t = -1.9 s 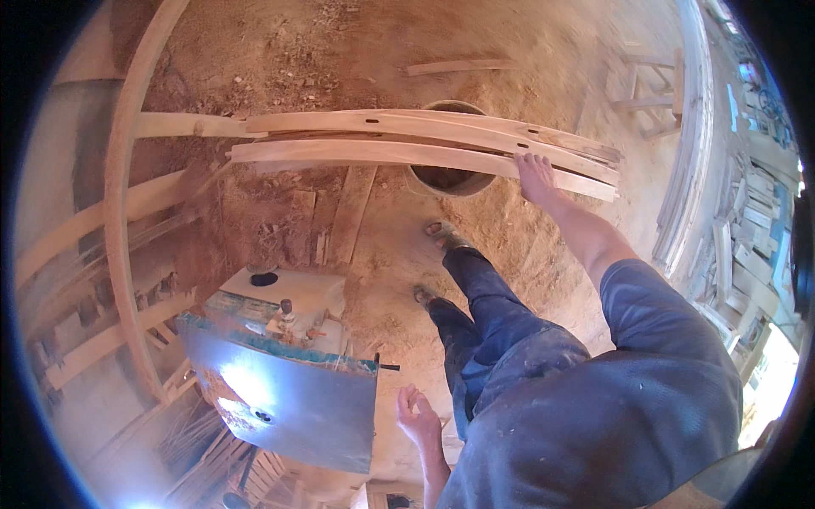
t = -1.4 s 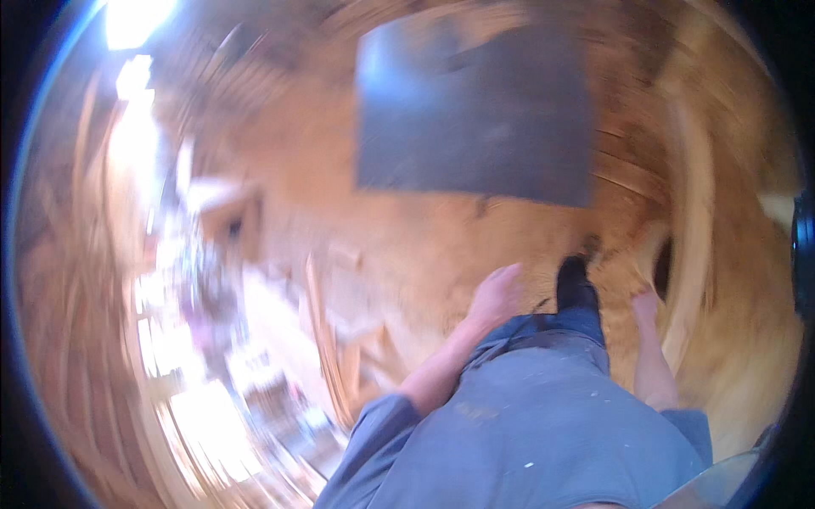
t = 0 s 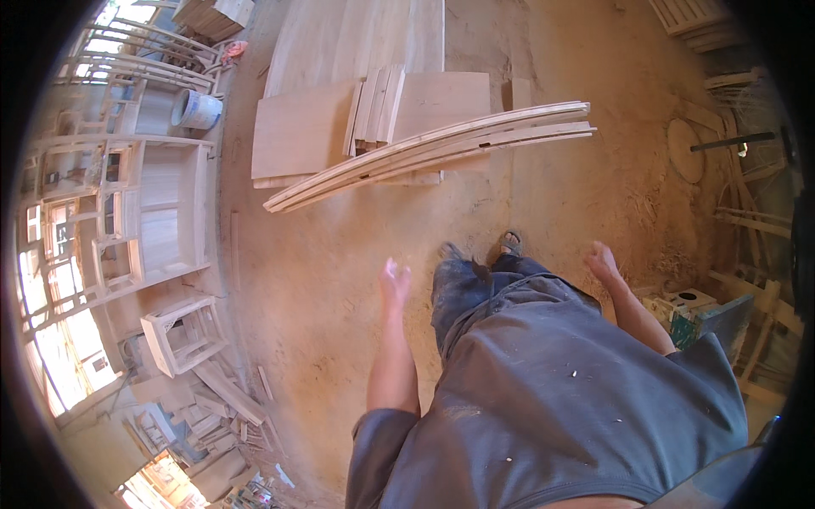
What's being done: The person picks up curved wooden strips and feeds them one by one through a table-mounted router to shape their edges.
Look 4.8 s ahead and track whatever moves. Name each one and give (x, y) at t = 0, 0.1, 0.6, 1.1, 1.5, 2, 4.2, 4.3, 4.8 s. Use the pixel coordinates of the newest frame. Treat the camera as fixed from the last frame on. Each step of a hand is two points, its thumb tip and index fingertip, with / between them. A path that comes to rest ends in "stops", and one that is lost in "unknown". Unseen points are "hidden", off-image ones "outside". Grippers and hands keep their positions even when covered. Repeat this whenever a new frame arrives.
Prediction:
curved wooden strip: (420, 143) (420, 143) (421, 147) (429, 156) (499, 247) (628, 403) hidden (722, 461) (682, 428)
left hand: (407, 267)/(390, 258) (397, 235)/(377, 222) (386, 180)/(381, 159) (397, 204)/(389, 190) (416, 276)/(411, 250) (549, 336)/(568, 334) (707, 455)/(712, 449) (717, 445)/(721, 436) (687, 412)/(678, 409)
right hand: (589, 259)/(588, 253) (580, 237)/(579, 226) (512, 321)/(520, 315) (463, 238)/(470, 223) (520, 264)/(526, 246) (634, 429)/(643, 402) unknown

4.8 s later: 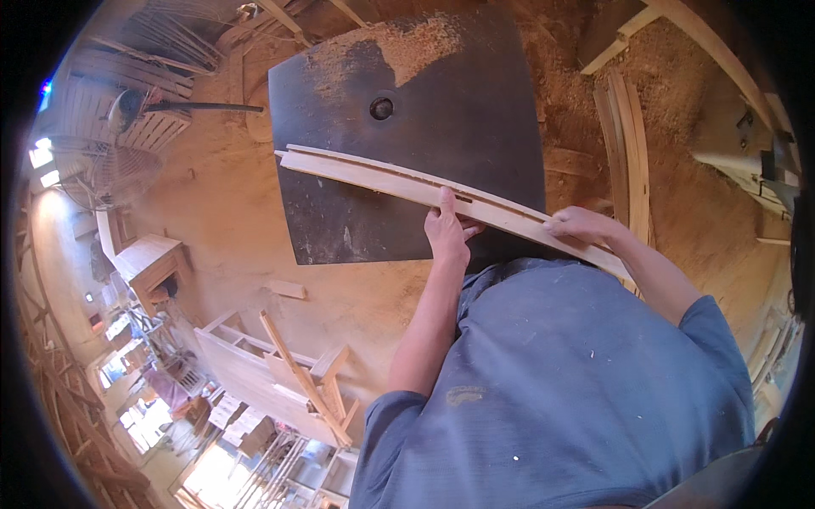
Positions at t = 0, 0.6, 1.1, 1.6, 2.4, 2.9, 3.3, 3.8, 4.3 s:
curved wooden strip: (478, 206) (544, 224) (529, 220) (512, 213) (511, 174) (486, 158) (474, 151) (454, 155) (445, 140)
left hand: (451, 190)/(460, 197) (377, 155)/(354, 155) (376, 139)/(355, 132) (377, 129)/(354, 122) (319, 112)/(302, 112) (291, 107)/(275, 116) (284, 116)/(256, 130) (261, 154)/(243, 151) (263, 141)/(246, 150)
right hand: (547, 233)/(558, 235) (611, 249)/(609, 270) (615, 299)/(614, 275) (606, 302)/(604, 283) (608, 248)/(598, 218) (586, 213)/(575, 179) (570, 178)/(561, 153) (548, 145)/(533, 122) (538, 136)/(522, 116)

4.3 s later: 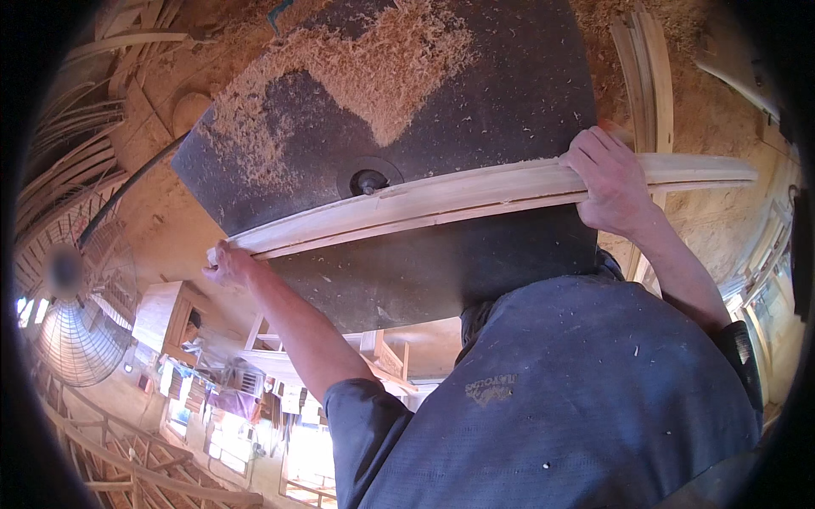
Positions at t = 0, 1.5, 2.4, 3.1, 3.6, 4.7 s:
curved wooden strip: (465, 195) (457, 196) (440, 198) (408, 207) (392, 222) (400, 236)
left hand: (222, 238)/(210, 254) (268, 226)/(239, 263) (244, 265)/(230, 279) (248, 296)/(243, 317) (258, 308)/(253, 332) (276, 328)/(275, 335)
right hand: (593, 185)/(576, 166) (627, 187)/(619, 159) (568, 183)/(548, 153) (452, 201)/(441, 195) (426, 221)/(418, 220) (399, 250)/(400, 245)

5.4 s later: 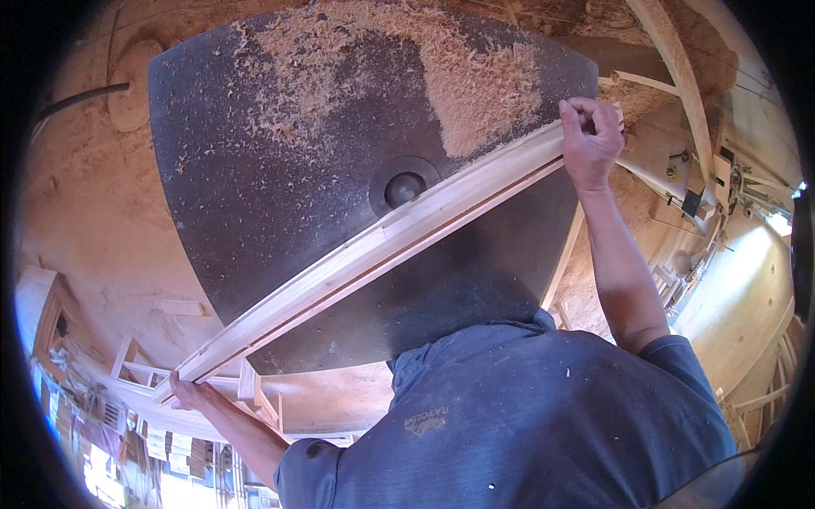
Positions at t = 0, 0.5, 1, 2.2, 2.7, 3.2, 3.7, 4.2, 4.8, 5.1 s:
curved wooden strip: (357, 261) (363, 253) (344, 272) (322, 334) (356, 325) (487, 261) (540, 282) (534, 294) (530, 288) (536, 274)
left hand: (170, 367)/(172, 384) (167, 362)/(172, 360) (196, 360)/(203, 350) (259, 433)/(258, 421) (221, 420)/(210, 383) (334, 324)/(302, 315) (472, 255)/(429, 272) (506, 261)/(472, 264) (492, 248)/(453, 249) (441, 217)/(393, 218)
right hand: (565, 105)/(573, 106) (574, 106)/(578, 106) (539, 114)/(537, 116) (359, 316)/(350, 319) (483, 277)/(473, 261) (595, 274)/(596, 257) (604, 298)/(605, 284) (586, 323)/(588, 313) (585, 316)/(588, 307) (597, 302)/(598, 288)

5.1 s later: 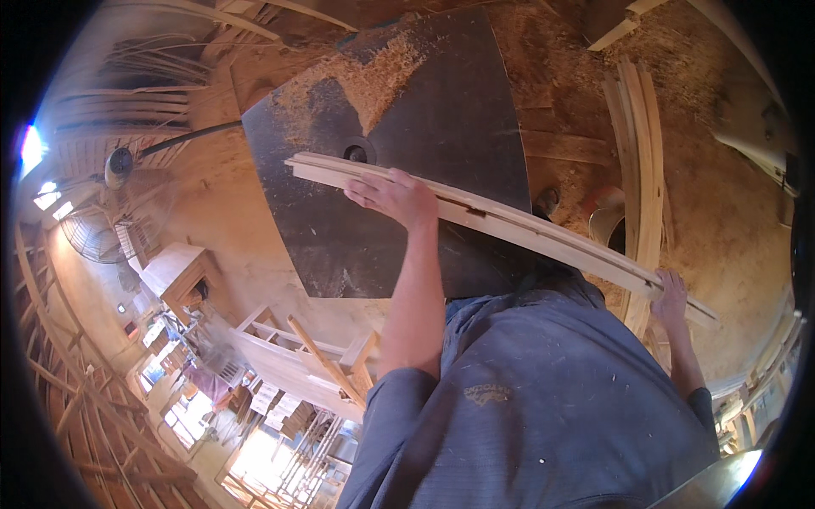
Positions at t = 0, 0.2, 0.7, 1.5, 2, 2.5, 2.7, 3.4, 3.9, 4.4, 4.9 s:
curved wooden strip: (525, 230) (499, 211) (447, 187) (367, 181) (381, 175) (332, 187) (318, 198) (332, 225) (332, 275) (356, 310) (422, 327)
left hand: (392, 172)/(362, 176) (348, 162)/(322, 168) (286, 162)/(273, 171) (250, 186)/(244, 195) (294, 173)/(269, 188) (274, 204)/(257, 213) (277, 218)/(256, 223) (278, 301)/(275, 312) (303, 341)/(308, 346) (312, 373)/(316, 359) (307, 348)/(302, 318)
right hand: (662, 296)/(660, 274) (649, 272)/(645, 245) (588, 237)/(581, 204) (491, 196)/(467, 164) (597, 142)/(604, 118) (515, 102)/(517, 67) (473, 95)/(468, 58) (346, 161)/(324, 126) (323, 231)/(299, 205) (409, 256)/(388, 254) (603, 326)/(607, 321)

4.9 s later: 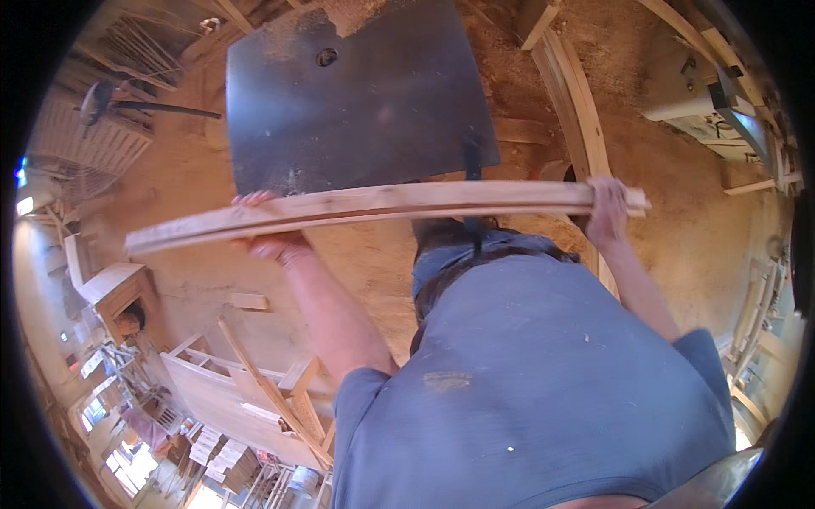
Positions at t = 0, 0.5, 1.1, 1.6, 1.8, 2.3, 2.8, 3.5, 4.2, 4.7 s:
curved wooden strip: (382, 204) (437, 139) (552, 117) (598, 195) (602, 194) (591, 167) (591, 173) hidden hidden hidden
left hand: (230, 242)/(234, 204) (355, 86)/(385, 65) (562, 140)/(557, 133) (520, 195)/(509, 187) (448, 242)/(439, 239) (483, 313)/(460, 301) (465, 364)/(451, 353) (423, 420)/(417, 417) (315, 432)/(307, 432) (294, 403)/(278, 396)
right hand: (588, 204)/(590, 183) (584, 306)/(593, 294) (543, 297)/(563, 283) (586, 275)/(596, 267) (594, 263)/(606, 255) (592, 255)/(605, 238) (577, 245)/(590, 231) (417, 347)/(409, 336) (326, 399)/(321, 388) (406, 446)/(407, 435)

